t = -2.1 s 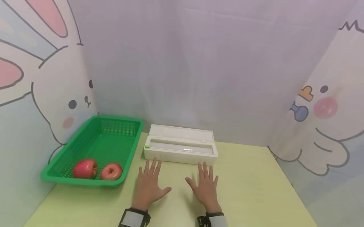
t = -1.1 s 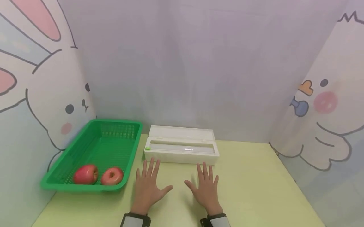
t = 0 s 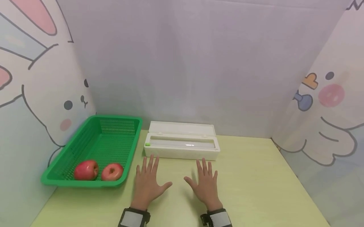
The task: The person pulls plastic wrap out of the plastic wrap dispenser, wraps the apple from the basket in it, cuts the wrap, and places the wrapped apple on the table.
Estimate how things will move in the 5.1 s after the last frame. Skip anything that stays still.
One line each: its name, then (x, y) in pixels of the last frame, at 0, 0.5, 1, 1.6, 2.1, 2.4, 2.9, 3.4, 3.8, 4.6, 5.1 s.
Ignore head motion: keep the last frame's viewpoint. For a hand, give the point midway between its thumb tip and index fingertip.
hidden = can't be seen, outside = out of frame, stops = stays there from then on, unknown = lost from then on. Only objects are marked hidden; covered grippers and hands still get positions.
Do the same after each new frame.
left hand: (167, 169) (168, 168) (170, 161) (170, 156) (170, 149) (170, 148) (169, 143) (169, 142) stops

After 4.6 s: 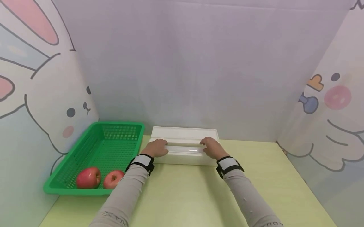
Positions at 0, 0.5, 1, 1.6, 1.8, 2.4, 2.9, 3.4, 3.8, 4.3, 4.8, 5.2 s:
left hand: (169, 147) (168, 147) (167, 146) (165, 144) (164, 143) (163, 143) (163, 142) stops
right hand: (204, 147) (206, 147) (207, 147) (208, 146) (208, 145) (210, 145) (210, 144) (211, 144) (211, 143) stops

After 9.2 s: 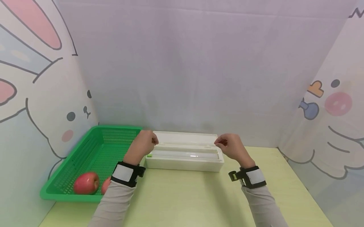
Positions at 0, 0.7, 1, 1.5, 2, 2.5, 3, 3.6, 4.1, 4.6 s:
left hand: (158, 143) (158, 144) (157, 143) (156, 143) (156, 143) (154, 146) (154, 146) (153, 147) stops
right hand: (218, 145) (219, 147) (220, 146) (220, 146) (222, 146) (223, 148) (223, 150) (225, 151) (226, 153) (228, 156)

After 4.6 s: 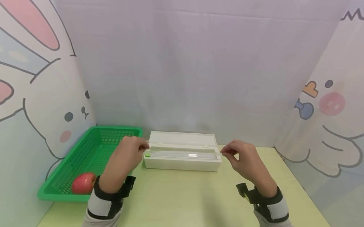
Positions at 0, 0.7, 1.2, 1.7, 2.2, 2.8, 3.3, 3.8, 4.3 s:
clear plastic wrap: (184, 152) (184, 154) (184, 156) (184, 160) (185, 167) (184, 175) (184, 183) (183, 192) (182, 193)
left hand: (149, 148) (147, 151) (147, 156) (146, 161) (146, 177) (145, 194) (143, 216) (147, 225) outside
right hand: (224, 155) (226, 158) (227, 162) (229, 169) (231, 180) (231, 193) (227, 215) outside outside

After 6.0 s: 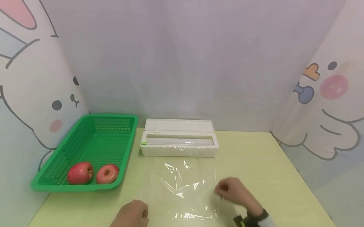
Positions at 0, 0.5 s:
right hand: (217, 188) (217, 138)

